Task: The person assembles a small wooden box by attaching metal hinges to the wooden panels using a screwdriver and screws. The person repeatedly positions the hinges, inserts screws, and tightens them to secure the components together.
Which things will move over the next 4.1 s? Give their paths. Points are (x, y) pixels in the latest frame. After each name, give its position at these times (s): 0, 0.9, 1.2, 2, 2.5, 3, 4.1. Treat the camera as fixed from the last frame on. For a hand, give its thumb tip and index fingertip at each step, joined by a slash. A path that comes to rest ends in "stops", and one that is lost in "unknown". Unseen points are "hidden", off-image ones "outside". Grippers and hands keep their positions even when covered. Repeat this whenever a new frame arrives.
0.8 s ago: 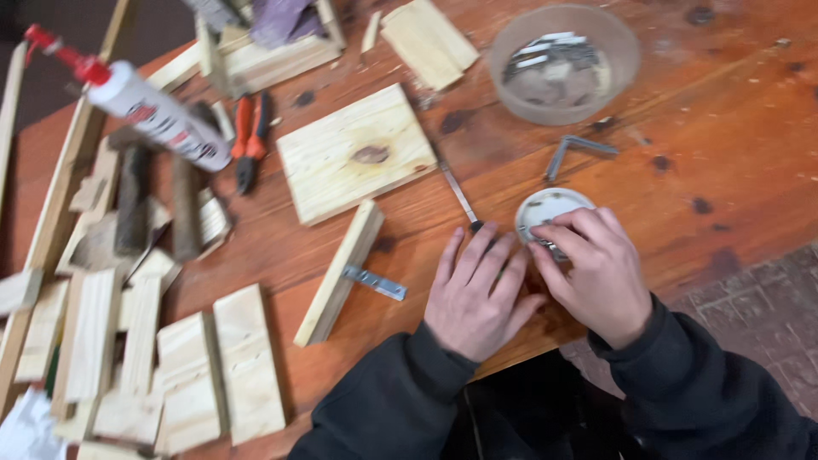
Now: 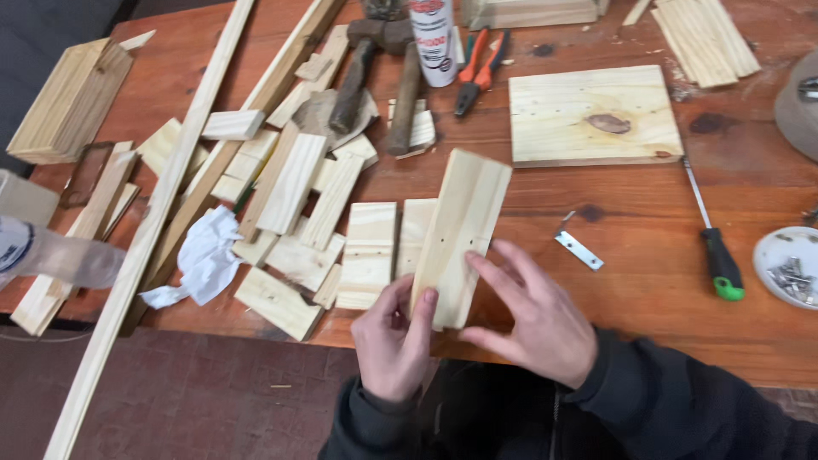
narrow wooden panel with screw holes: (460, 238) (414, 264) (414, 262) (416, 250) (416, 250) (416, 250) hidden
metal L-shaped bracket: (573, 245) (573, 245) (573, 245) (573, 245) (645, 243) outside outside
left hand: (427, 293)/(424, 279) (354, 284)/(337, 274) (352, 280)/(343, 252) (408, 271)/(391, 251) (663, 298)/(633, 262) outside outside
right hand: (462, 336)/(471, 257) (421, 335)/(428, 284) (420, 334)/(424, 278) (553, 249)/(536, 226) (731, 244)/(731, 241) outside outside

